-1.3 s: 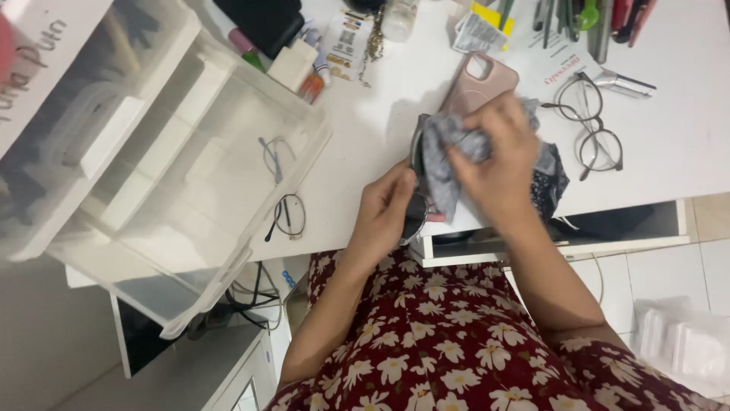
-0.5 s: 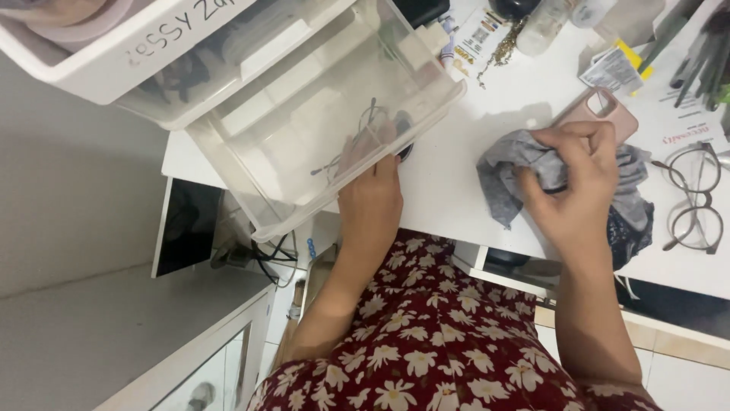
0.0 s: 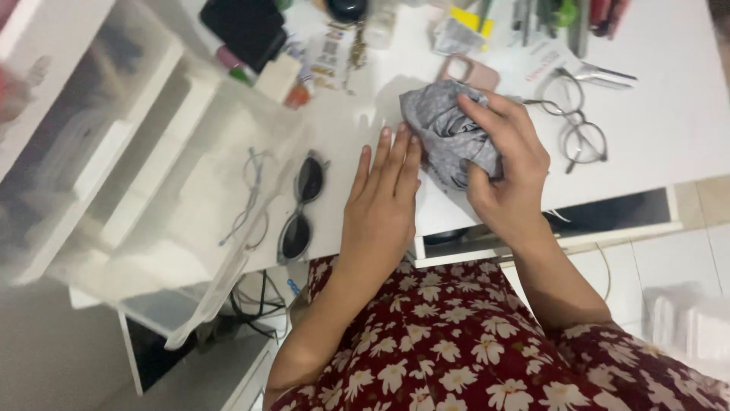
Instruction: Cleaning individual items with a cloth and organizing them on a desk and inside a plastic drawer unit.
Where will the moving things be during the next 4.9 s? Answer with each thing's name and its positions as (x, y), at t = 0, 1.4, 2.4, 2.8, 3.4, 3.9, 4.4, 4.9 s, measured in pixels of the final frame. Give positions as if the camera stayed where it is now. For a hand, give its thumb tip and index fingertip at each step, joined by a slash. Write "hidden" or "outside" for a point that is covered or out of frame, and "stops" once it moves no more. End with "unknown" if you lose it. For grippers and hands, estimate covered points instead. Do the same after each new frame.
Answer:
grey cloth with dark floral patch: (451, 131) (514, 158) (509, 167) (505, 175) (508, 175) (502, 186) (455, 166) (450, 167)
brown round-framed eyeglasses: (575, 119) (508, 170) (480, 165) (479, 167) (473, 167) (465, 174) hidden hidden
left hand: (415, 181)/(413, 139) (499, 209)/(477, 144) (460, 198)/(447, 165) (461, 202)/(447, 167) (458, 204)/(445, 168) (469, 217)/(425, 160) (429, 216)/(402, 182) (432, 212)/(401, 183)
right hand: (485, 162)/(467, 102) (532, 195)/(517, 153) (519, 194)/(512, 159) (514, 220)/(503, 186) (521, 214)/(508, 179) (521, 204)/(513, 192) (444, 219)/(424, 187) (450, 213)/(429, 187)

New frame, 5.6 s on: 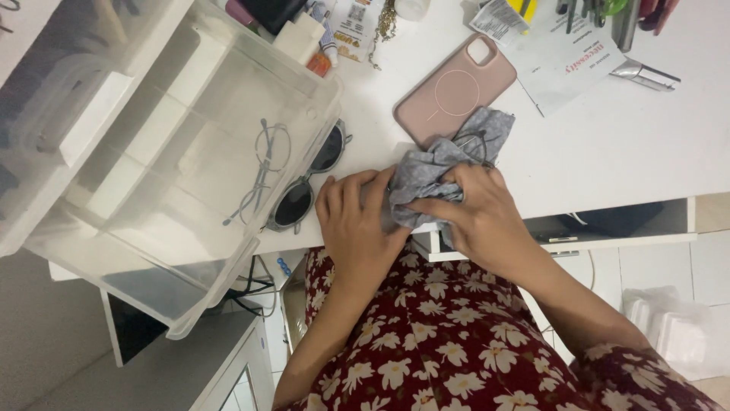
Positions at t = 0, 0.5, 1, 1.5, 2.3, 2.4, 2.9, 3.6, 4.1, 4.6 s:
grey cloth with dark floral patch: (439, 169) (439, 162) (442, 162) (445, 154) (441, 168) (442, 170) (438, 173) (454, 176) (546, 115) (539, 145)
brown round-framed eyeglasses: hidden hidden hidden hidden (444, 165) (447, 160) (442, 161) (445, 164) (414, 157) (395, 174)
left hand: (413, 223)/(389, 171) (417, 210)/(385, 165) (420, 209)/(385, 172) (421, 208)/(386, 175) (420, 211)/(385, 170) (426, 211)/(392, 171) (420, 211)/(387, 173) (427, 216)/(397, 170) (415, 192)/(371, 175) (316, 218)/(284, 203)
right hand: (440, 218)/(413, 207) (441, 212)/(409, 187) (438, 220)/(410, 198) (443, 210)/(414, 186) (437, 220)/(410, 210) (459, 224)/(424, 208) (447, 225)/(419, 204) (461, 217)/(430, 204) (548, 129)/(555, 94) (376, 205)/(370, 156)

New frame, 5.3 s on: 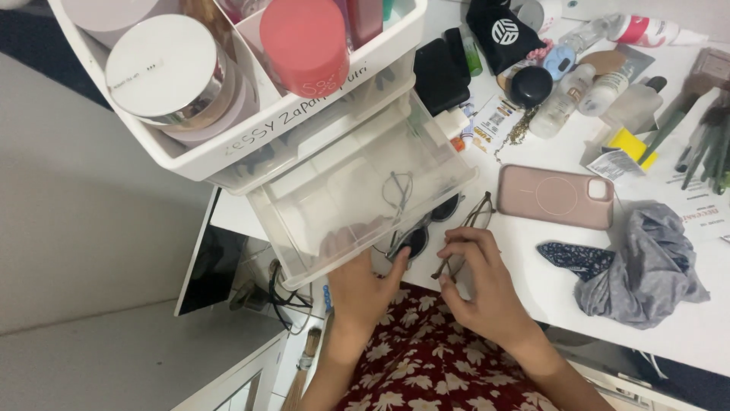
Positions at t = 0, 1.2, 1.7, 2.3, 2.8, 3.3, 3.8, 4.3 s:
grey-framed sunglasses: (430, 225) (450, 235) (461, 236) (482, 272) (317, 213) (301, 212) stops
brown round-framed eyeglasses: (465, 234) (469, 236) (480, 234) (503, 271) (322, 217) (308, 219) (313, 209) (304, 205)
thin blue-grey eyeglasses: (397, 205) (438, 221) (452, 232) (472, 261) (313, 208) (296, 207) (301, 201) (295, 204)
thin metal eyeglasses with black tips: (388, 234) (426, 241) (445, 237) (459, 257) (297, 211) (278, 209) (284, 200) (278, 205)
left hand: (406, 250)/(377, 218) (437, 274)/(425, 234) (452, 291)/(443, 234) (473, 357)/(444, 273) (308, 261)/(280, 232) (283, 252)/(248, 226) (282, 242)/(259, 226) (318, 257)/(260, 228)
right hand: (442, 279)/(442, 252) (441, 267)/(465, 202) (460, 265)/(480, 211) (489, 333)/(515, 232) (322, 240)/(309, 172) (288, 211)/(290, 211) (286, 208)/(282, 166) (276, 206)/(268, 161)

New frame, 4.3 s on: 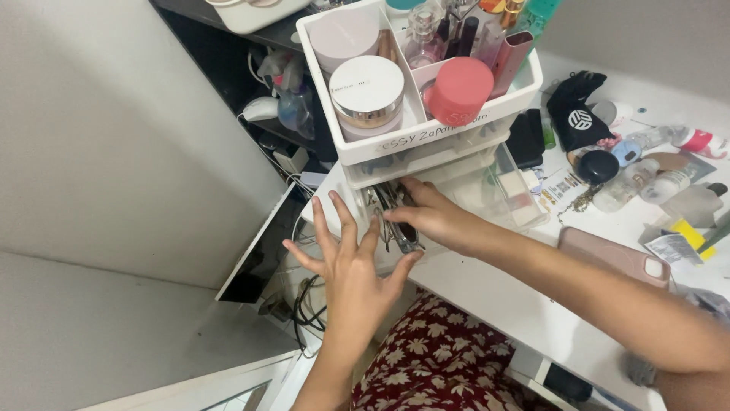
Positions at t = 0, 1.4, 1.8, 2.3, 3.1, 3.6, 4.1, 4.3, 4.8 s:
grey-framed sunglasses: (398, 219) (400, 220) (397, 220) (396, 217) (397, 221) (399, 221) (394, 221) (393, 222) (413, 205)
left hand: (418, 259)/(375, 221) (394, 244)/(389, 236) (393, 244)/(382, 222) (397, 244)/(375, 217) (387, 244)/(386, 229) (387, 243)/(384, 226) (386, 242)/(371, 204) (385, 243)/(363, 207) (436, 249)/(412, 199)
right hand: (393, 209)/(388, 175) (404, 209)/(413, 204) (401, 211)/(411, 209) (398, 217)/(411, 201) (396, 212)/(410, 205) (400, 210)/(416, 201) (402, 210)/(404, 188) (401, 205)/(403, 197) (417, 233)/(438, 189)

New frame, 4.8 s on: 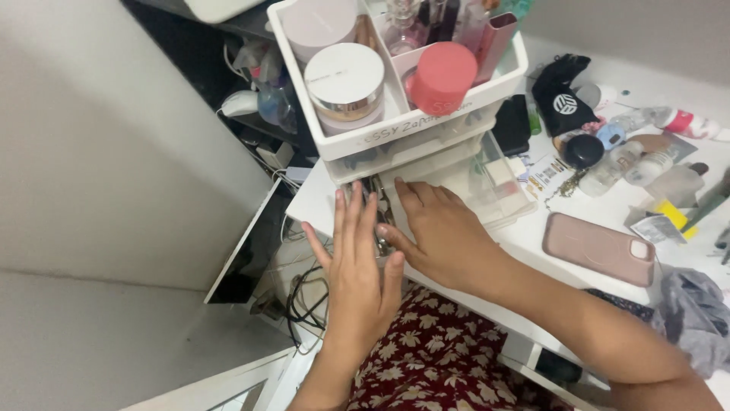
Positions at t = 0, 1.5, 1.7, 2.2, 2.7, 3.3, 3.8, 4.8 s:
grey cloth with dark floral patch: (687, 314) (725, 291) (710, 291) (710, 288) (708, 284) (708, 284) (705, 286) (702, 287)
pink phone case: (599, 249) (655, 241) (652, 245) stops
white charger plug: (503, 170) (503, 170) (503, 170) (489, 166) (538, 184) hidden hidden hidden
small green tube: hidden (506, 154) (506, 154) (506, 154) (518, 174) hidden hidden (493, 168)
left hand: (400, 245)/(372, 196) (579, 261)/(578, 214) (580, 237)/(575, 194) (570, 204)/(545, 154) (568, 203)/(553, 166) (571, 175)/(551, 154) (573, 183)/(549, 155) (598, 174)/(610, 167)
right hand: (383, 230)/(401, 181) (632, 320)/(660, 292) (654, 327)/(663, 298) (656, 325)/(662, 295) (653, 322)/(660, 294) (651, 323)/(660, 294) (647, 323)/(657, 297) (641, 323)/(650, 297)

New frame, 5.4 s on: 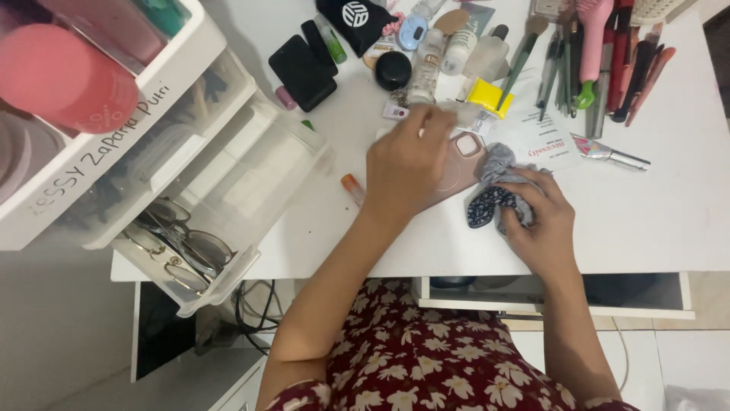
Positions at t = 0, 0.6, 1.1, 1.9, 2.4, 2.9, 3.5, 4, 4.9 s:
grey cloth with dark floral patch: (497, 186) (492, 171) (437, 172) (444, 175) (489, 151) (514, 146) (514, 148) (473, 162) (448, 177)
white printed card with QR code: (439, 123) (435, 191) (426, 223) (437, 223) (453, 206) (456, 209) (441, 179) (435, 204) (423, 205)
left hand: (447, 131)/(447, 119) (433, 247)/(425, 216) (428, 250)/(421, 229) (435, 251)/(431, 223) (439, 251)/(438, 235) (456, 235)/(441, 211) (434, 201)/(439, 193) (440, 214)/(410, 186) (435, 213)/(406, 198)
right hand: (508, 209)/(501, 184) (497, 193)/(520, 142) (437, 196)/(425, 181) (458, 201)/(438, 185) (497, 165)/(492, 148) (531, 151)/(534, 137) (533, 150)/(534, 135) (483, 176)/(478, 157) (450, 207)/(449, 196)

